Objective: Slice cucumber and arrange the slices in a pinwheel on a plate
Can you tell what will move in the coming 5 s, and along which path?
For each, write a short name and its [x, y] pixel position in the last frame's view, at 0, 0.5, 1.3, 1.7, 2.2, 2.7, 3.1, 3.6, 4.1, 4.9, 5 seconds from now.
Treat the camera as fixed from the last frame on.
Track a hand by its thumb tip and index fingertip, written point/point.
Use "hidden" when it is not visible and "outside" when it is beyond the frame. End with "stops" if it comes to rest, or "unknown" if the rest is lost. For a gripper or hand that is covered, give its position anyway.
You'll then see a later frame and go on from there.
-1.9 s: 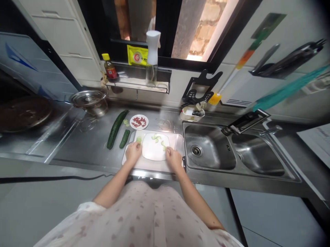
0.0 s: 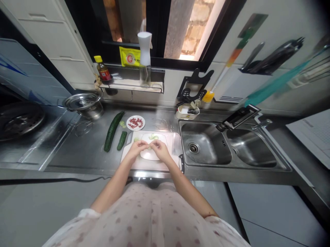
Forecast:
thin cucumber slice: [149, 145] [151, 146] [152, 145] [153, 143] [158, 142] [160, 143] [160, 143] stops
left hand: [150, 145]/[148, 145] [150, 143]/[151, 145] [152, 147]/[151, 141] [154, 145]/[152, 140] [157, 144]/[156, 140] [157, 145]/[158, 144] [158, 144]/[157, 145] [158, 144]/[157, 144] [158, 144]/[158, 143] [158, 148]/[161, 147] [158, 148]/[161, 147]
right hand: [151, 144]/[150, 146] [153, 144]/[152, 146] [154, 147]/[153, 149] [155, 145]/[154, 145] [162, 142]/[160, 143] [164, 143]/[163, 144] [164, 143]/[163, 143] [164, 144]/[164, 142] [168, 142]/[168, 142] [166, 144]/[168, 144] [166, 144]/[168, 144]

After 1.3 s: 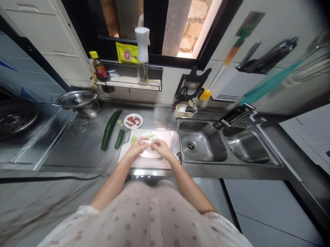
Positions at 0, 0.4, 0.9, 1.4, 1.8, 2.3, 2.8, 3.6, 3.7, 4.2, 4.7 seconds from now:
thin cucumber slice: [150, 143] [150, 141] [156, 140] [158, 141] [158, 141] [159, 141] stops
left hand: [150, 145]/[149, 139] [152, 143]/[150, 139] [155, 142]/[154, 138] [155, 143]/[156, 142] [156, 142]/[155, 143] [156, 142]/[155, 142] [156, 142]/[156, 142] [156, 146]/[159, 146] stops
right hand: [152, 145]/[151, 147] [153, 143]/[152, 143] [160, 140]/[158, 141] [162, 141]/[161, 142] [162, 142]/[161, 141] [162, 142]/[162, 140] [166, 140]/[166, 140] [164, 142]/[166, 142] stops

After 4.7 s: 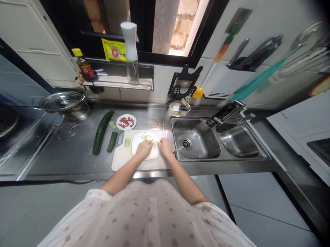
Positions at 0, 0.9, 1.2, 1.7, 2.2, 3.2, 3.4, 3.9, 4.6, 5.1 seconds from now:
thin cucumber slice: hidden hidden hidden hidden [127, 143] [134, 144] [140, 143] [144, 145] [145, 142] [145, 146]
left hand: [151, 147]/[154, 145] [151, 147]/[153, 146] [151, 146]/[153, 146] [150, 146]/[152, 145] [127, 147]/[128, 145] [134, 142]/[133, 141] [140, 143]/[139, 142] [141, 142]/[143, 143] [145, 144]/[144, 138] [145, 149]/[144, 144]
right hand: [158, 142]/[161, 142] [157, 145]/[159, 144] [157, 145]/[158, 145] [158, 145]/[158, 146] [159, 147]/[159, 149] [151, 145]/[150, 144] [143, 143]/[142, 143] [147, 143]/[146, 145] [147, 145]/[146, 146] [147, 149]/[146, 151]

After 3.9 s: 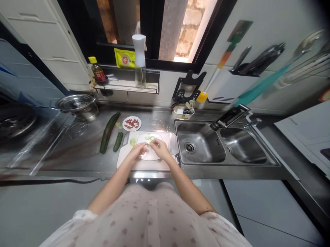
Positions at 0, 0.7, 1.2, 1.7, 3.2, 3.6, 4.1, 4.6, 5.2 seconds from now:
thin cucumber slice: [148, 145] [149, 143] [149, 147] [148, 153] stops
left hand: [146, 142]/[148, 144] [149, 145]/[149, 139] [149, 149]/[148, 145] [144, 152]/[146, 149] [147, 153]/[147, 151] [147, 152]/[147, 151] [147, 153]/[147, 151] [133, 144]/[131, 144] [133, 143]/[130, 144]
right hand: [151, 144]/[150, 145] [151, 146]/[151, 147] [151, 150]/[150, 152] [151, 154]/[150, 156] [150, 156]/[149, 157] [150, 157]/[149, 157] [150, 157]/[149, 157] [152, 155]/[151, 155] [157, 155]/[155, 154]

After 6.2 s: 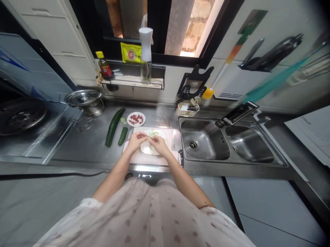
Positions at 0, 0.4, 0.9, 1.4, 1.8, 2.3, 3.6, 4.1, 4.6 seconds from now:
thin cucumber slice: [148, 138] [149, 139] [150, 138] [149, 141] [151, 138] [151, 141] [152, 148] [155, 148] [155, 149]
left hand: [148, 137]/[147, 136] [148, 138]/[147, 136] [151, 137]/[148, 136] [149, 136]/[150, 140] [151, 140]/[149, 135] [151, 142]/[150, 138] [151, 151]/[151, 152] stops
right hand: [149, 139]/[150, 141] [151, 144]/[150, 140] [151, 138]/[150, 138] [152, 138]/[151, 139] [152, 140]/[151, 141] [153, 142]/[152, 144] [154, 148]/[153, 147] [159, 147]/[157, 148] [159, 149]/[157, 149]

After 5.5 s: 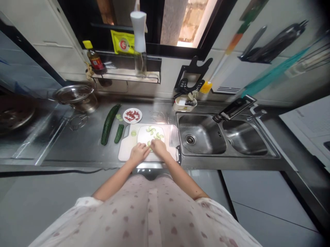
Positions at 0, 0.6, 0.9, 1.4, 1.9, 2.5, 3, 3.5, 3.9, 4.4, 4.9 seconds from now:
thin cucumber slice: [134, 134] [134, 134] [134, 134] [134, 134] [134, 133] [134, 132] [144, 133] stops
left hand: [150, 150]/[150, 148] [150, 150]/[151, 147] [150, 149]/[149, 149] [151, 149]/[149, 149] [134, 134]/[132, 133] [135, 132]/[133, 131] [142, 133]/[141, 131] [144, 131]/[143, 132] [145, 131]/[145, 131] [144, 133]/[143, 127] [144, 134]/[143, 128]
right hand: [151, 145]/[152, 145] [152, 145]/[152, 144] [153, 144]/[152, 144] [152, 144]/[152, 145] [154, 142]/[154, 143] [156, 141]/[155, 143] [148, 133]/[147, 131] [148, 133]/[146, 134] stops

